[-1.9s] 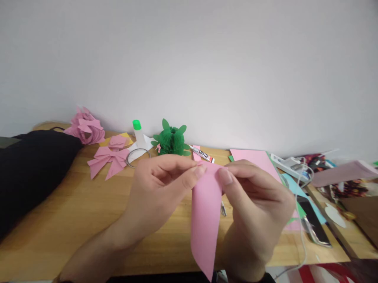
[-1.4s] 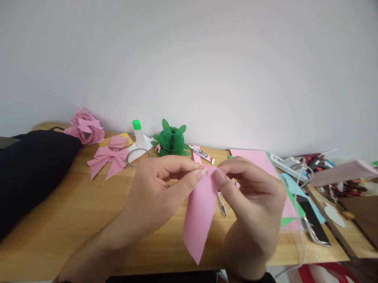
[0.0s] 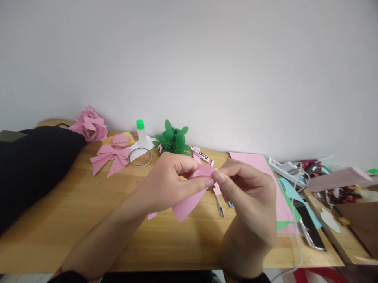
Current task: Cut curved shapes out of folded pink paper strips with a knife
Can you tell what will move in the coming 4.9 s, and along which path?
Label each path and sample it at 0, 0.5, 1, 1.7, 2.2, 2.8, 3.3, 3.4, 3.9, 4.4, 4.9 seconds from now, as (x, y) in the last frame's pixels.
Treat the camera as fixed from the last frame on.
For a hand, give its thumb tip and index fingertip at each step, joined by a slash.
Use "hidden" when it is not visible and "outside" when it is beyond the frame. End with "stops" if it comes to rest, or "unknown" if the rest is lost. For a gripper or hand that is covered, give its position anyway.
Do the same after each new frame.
folded pink paper strip: (194, 191) (205, 187) (201, 187) (192, 203) (197, 195) (218, 176) (219, 179) (221, 176) (225, 170) (219, 171) (210, 173)
left hand: (215, 178)/(198, 194) (199, 172)/(196, 183) (212, 170)/(212, 179) (214, 168)/(210, 189) (214, 169)/(210, 185) (213, 178)/(201, 199) (210, 175)/(182, 193) (209, 174)/(185, 196) (193, 170)/(197, 178) (204, 160)/(209, 168) (214, 174)/(198, 193)
right hand: (213, 171)/(214, 185) (230, 165)/(231, 177) (225, 167)/(227, 181) (214, 172)/(216, 186) (219, 170)/(220, 183) (241, 163)/(240, 176) (244, 163)/(244, 175) (250, 162)/(248, 171) (253, 159)/(253, 170) (251, 162)/(248, 174) (232, 169)/(231, 181)

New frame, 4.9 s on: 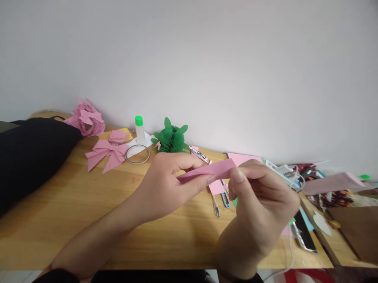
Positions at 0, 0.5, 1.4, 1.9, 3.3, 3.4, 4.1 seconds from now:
folded pink paper strip: (208, 171) (221, 171) (210, 188) (221, 194) (175, 213) (173, 213) (173, 224)
left hand: (212, 174)/(195, 192) (203, 166)/(204, 179) (204, 178)/(198, 194) (182, 186)/(184, 200) (172, 219)/(170, 209) (167, 210)/(165, 203) (173, 204)/(168, 210)
right hand: (231, 169)/(229, 181) (253, 163)/(250, 172) (212, 184)/(211, 189) (232, 189)/(234, 197) (176, 205)/(180, 216) (174, 205)/(178, 215) (160, 238)/(162, 243)

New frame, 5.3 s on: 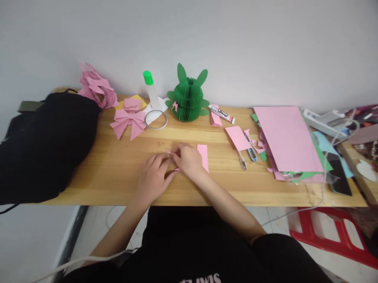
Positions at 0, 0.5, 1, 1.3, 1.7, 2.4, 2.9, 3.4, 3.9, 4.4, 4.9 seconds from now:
curved pink paper template: (171, 155) (209, 155) (205, 159) (204, 157) stops
left hand: (177, 169)/(173, 160) (192, 182)/(191, 170) (197, 174)/(193, 163) (197, 158)/(194, 149) (196, 157)/(194, 152) stops
right hand: (169, 152)/(172, 157) (209, 146)/(212, 150) (202, 152)/(206, 154) (202, 151)/(203, 153) (203, 153)/(202, 154) (203, 154)/(201, 155) (203, 154)/(200, 155) (203, 154)/(200, 155) (203, 154)/(201, 155) (202, 154)/(201, 154) (201, 157)/(202, 155)

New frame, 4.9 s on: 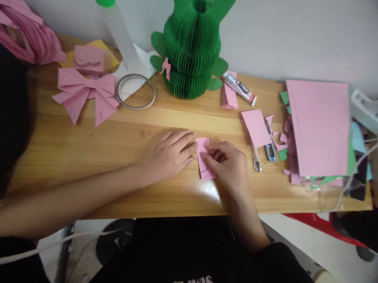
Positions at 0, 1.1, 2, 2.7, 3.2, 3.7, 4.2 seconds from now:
left hand: (195, 154)/(195, 146) (195, 155)/(197, 146) (193, 154)/(197, 146) (194, 154)/(199, 147) (193, 154)/(197, 145) (194, 154)/(197, 145) (189, 148)/(193, 142)
right hand: (203, 154)/(204, 151) (199, 155)/(200, 142) (206, 162)/(203, 148) (208, 161)/(199, 149) (208, 163)/(199, 152) stops

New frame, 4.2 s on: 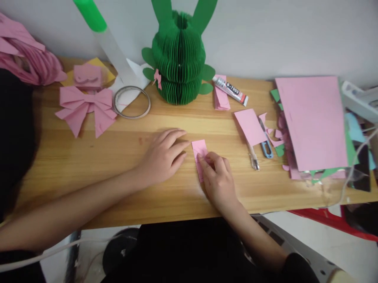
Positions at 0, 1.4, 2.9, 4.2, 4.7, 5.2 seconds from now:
clear plastic pen: (252, 152) (255, 152) (254, 147) (233, 152) (227, 149) (225, 148)
left hand: (185, 152)/(190, 145) (196, 174)/(195, 165) (195, 168)/(194, 164) (193, 164)/(197, 160) stops
right hand: (204, 165)/(196, 156) (253, 156)/(258, 149) (220, 137)/(215, 136) (210, 141)/(203, 147) (201, 141)/(195, 144) (201, 142)/(195, 144)

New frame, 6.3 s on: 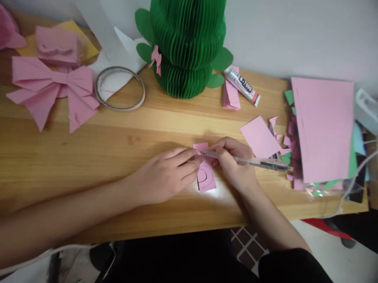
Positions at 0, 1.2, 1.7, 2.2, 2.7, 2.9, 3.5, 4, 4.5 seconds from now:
clear plastic pen: (246, 160) (250, 164) (252, 165) (251, 166) (248, 163) (252, 164) (254, 167) (252, 168) (254, 164)
small pink paper rectangle: (260, 138) (260, 138) (260, 138) (260, 138) (253, 152) stops
right hand: (217, 148)/(210, 155) (221, 151)/(213, 159) (223, 154)/(215, 162) (222, 152)/(213, 160) (219, 150)/(211, 157) (222, 151)/(213, 158) (223, 155)/(217, 164) (220, 158)/(212, 168) (223, 153)/(216, 162)

